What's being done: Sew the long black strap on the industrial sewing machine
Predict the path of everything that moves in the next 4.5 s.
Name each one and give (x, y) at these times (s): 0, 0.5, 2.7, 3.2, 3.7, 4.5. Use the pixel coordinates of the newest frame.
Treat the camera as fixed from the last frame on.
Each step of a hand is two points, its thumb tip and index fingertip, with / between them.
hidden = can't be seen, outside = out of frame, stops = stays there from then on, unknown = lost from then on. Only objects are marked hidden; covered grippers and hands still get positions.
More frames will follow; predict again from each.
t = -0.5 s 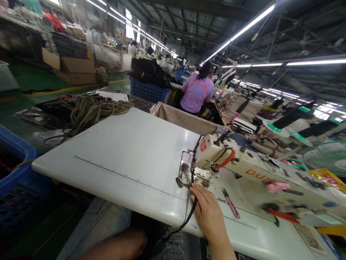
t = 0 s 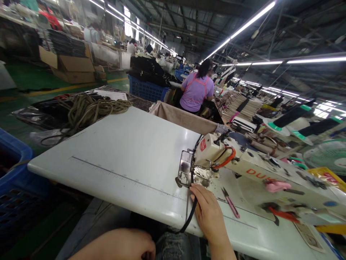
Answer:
left hand: outside (166, 170)/(169, 170) unknown

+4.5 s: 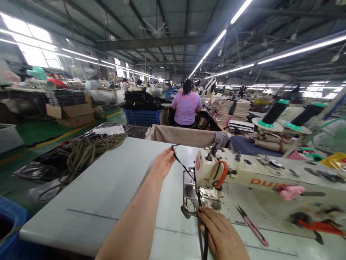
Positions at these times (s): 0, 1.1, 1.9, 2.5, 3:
left hand: (174, 151)/(172, 148) (149, 142)/(145, 139) (146, 144)/(142, 140) (155, 146)/(145, 139) (156, 147)/(146, 140)

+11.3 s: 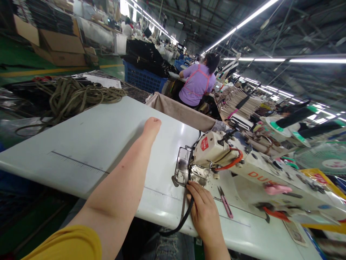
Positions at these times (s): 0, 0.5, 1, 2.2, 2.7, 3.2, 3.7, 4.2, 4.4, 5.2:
left hand: (159, 123)/(160, 122) (159, 123)/(160, 123) (160, 124)/(161, 124) (187, 153)/(190, 148) (192, 157)/(197, 150) unknown

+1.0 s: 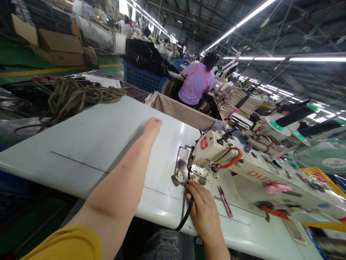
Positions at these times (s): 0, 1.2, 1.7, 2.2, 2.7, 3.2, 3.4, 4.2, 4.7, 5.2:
left hand: (160, 123)/(160, 123) (187, 153)/(190, 147) (192, 157)/(197, 149) unknown

